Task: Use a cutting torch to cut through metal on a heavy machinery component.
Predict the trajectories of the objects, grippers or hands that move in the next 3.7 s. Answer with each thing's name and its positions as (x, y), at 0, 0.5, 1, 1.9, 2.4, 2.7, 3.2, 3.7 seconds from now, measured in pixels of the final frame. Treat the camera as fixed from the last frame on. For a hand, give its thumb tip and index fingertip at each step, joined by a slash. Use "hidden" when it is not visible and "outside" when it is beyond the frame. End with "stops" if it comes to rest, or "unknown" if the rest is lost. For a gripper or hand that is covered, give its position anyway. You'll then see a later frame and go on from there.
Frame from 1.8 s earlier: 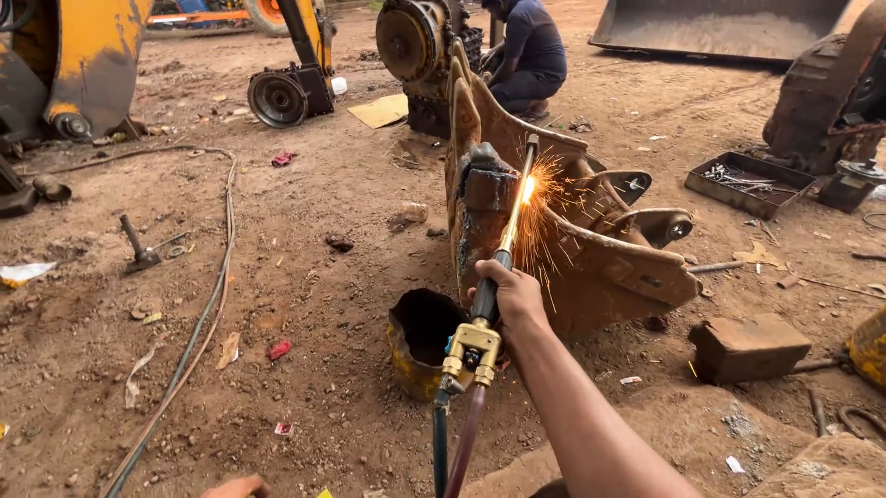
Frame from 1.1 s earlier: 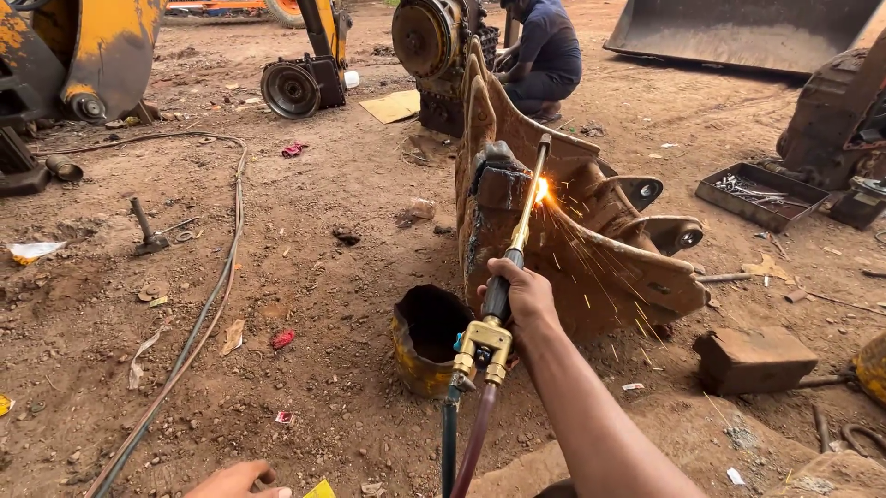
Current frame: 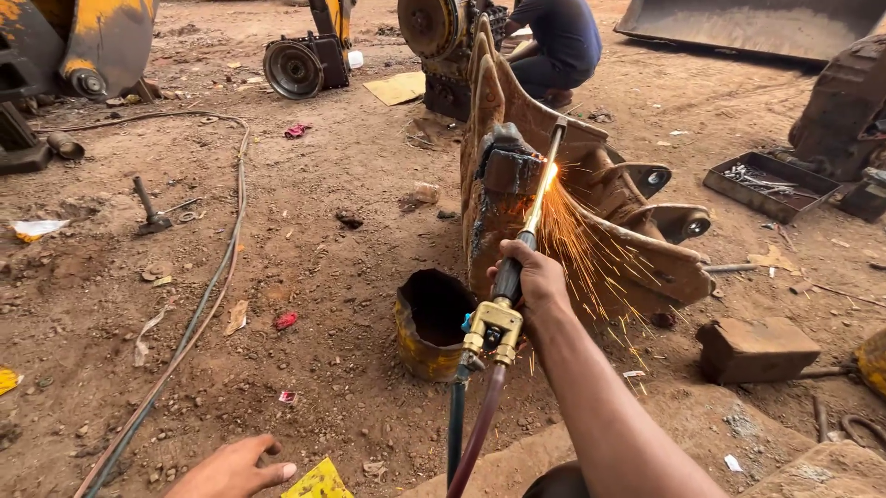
brass cutting torch with hoses: (521, 249) (522, 250) (533, 251) (523, 279) (531, 275) (525, 270) (521, 269) (518, 266)
left hand: (292, 468)/(272, 461) (291, 471)/(270, 465) (235, 340)/(231, 334) (320, 497)/(295, 480) outside outside/(283, 496) stops
right hand: (503, 244)/(504, 253) (504, 246)/(505, 255) (377, 272)/(374, 278) (409, 281)/(406, 286) (510, 268)/(510, 278) (506, 268)/(505, 275) stops

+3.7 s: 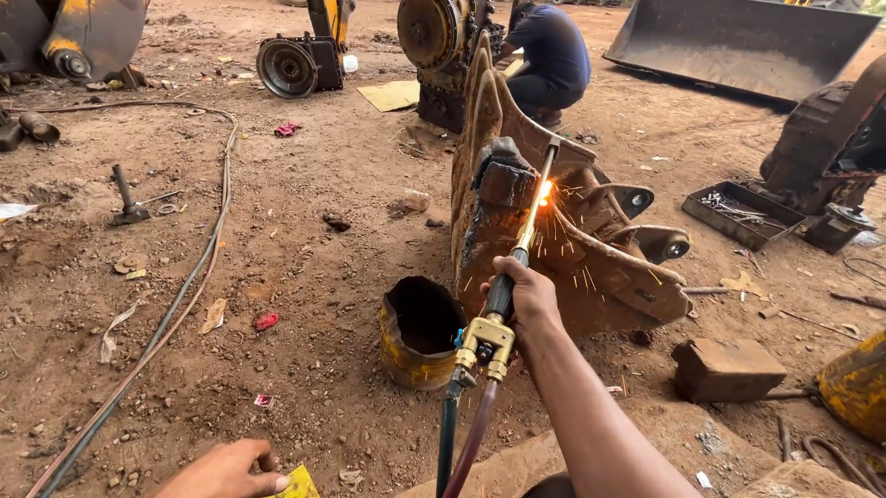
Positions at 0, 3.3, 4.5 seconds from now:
brass cutting torch with hoses: (514, 261) (533, 263) (538, 274)
right hand: (498, 260)/(497, 269) (523, 263)/(514, 265) (531, 269)/(520, 273)

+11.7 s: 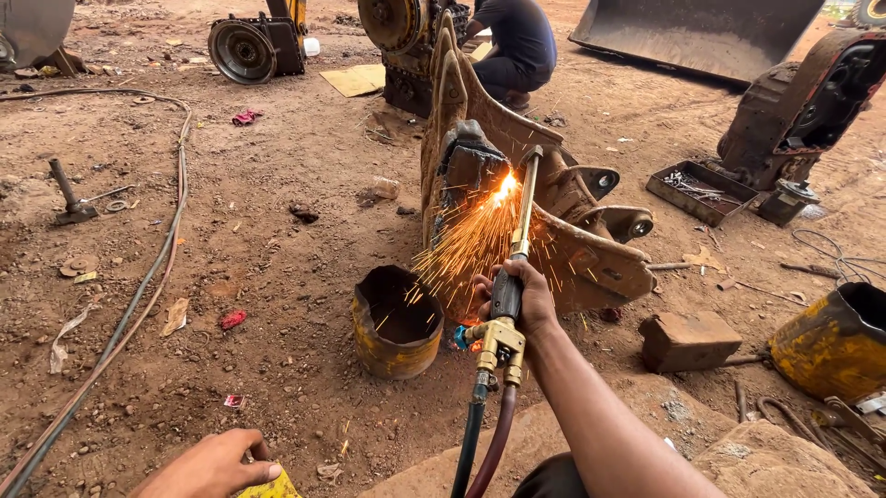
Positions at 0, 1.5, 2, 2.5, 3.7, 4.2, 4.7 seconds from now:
brass cutting torch with hoses: (515, 266) (514, 266) (539, 275) (564, 284) (511, 296) (506, 289) (507, 298)

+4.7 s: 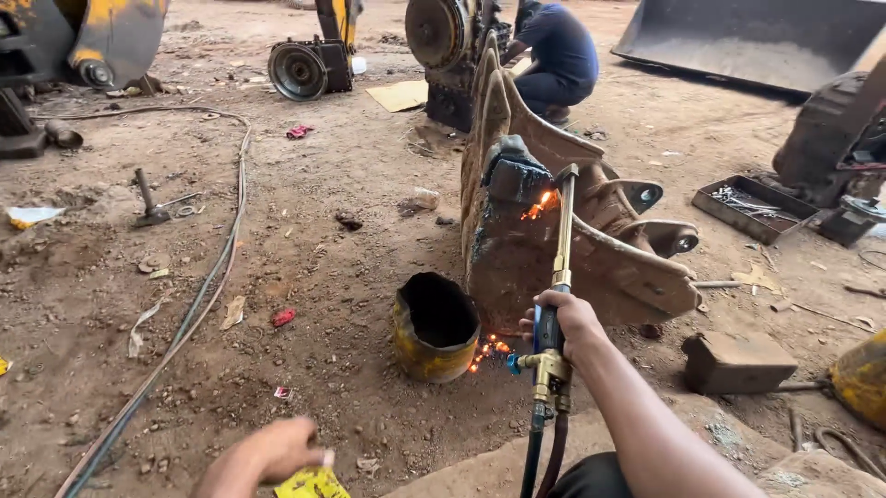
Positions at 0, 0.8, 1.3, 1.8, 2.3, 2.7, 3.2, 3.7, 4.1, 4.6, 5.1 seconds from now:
left hand: (325, 470)/(315, 454) (337, 452)/(319, 444) (335, 451)/(317, 445) (331, 453)/(315, 445) (327, 457)/(309, 449) (324, 458)/(304, 452) (326, 459)/(305, 452) (330, 457)/(309, 449) (332, 455)/(315, 445) (336, 453)/(317, 446) (338, 451)/(317, 445)

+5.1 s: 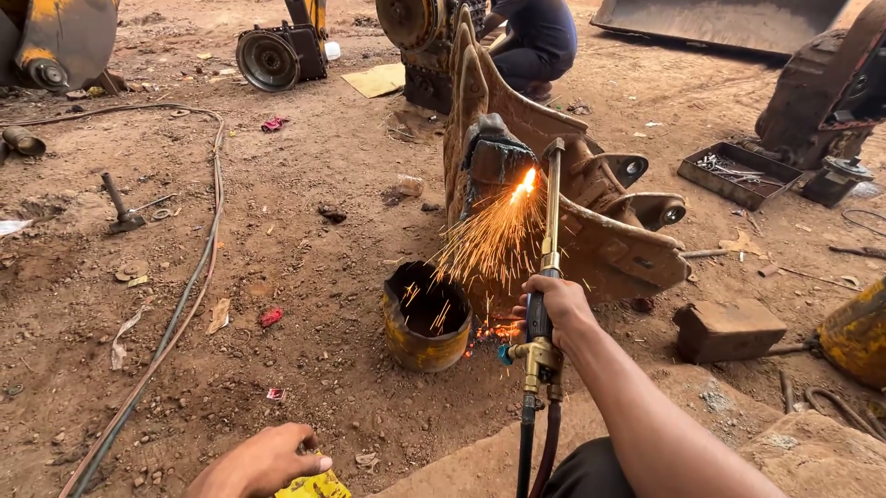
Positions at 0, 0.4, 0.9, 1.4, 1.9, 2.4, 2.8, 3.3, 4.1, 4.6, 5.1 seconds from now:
left hand: (329, 461)/(307, 456) (331, 461)/(309, 451) (330, 461)/(314, 456) (341, 459)/(318, 444) (329, 372)/(283, 338) (186, 364)/(162, 343) (241, 369)/(209, 332) (299, 378)/(272, 347) (308, 380)/(289, 357) (308, 383)/(294, 360) (311, 387)/(295, 368)

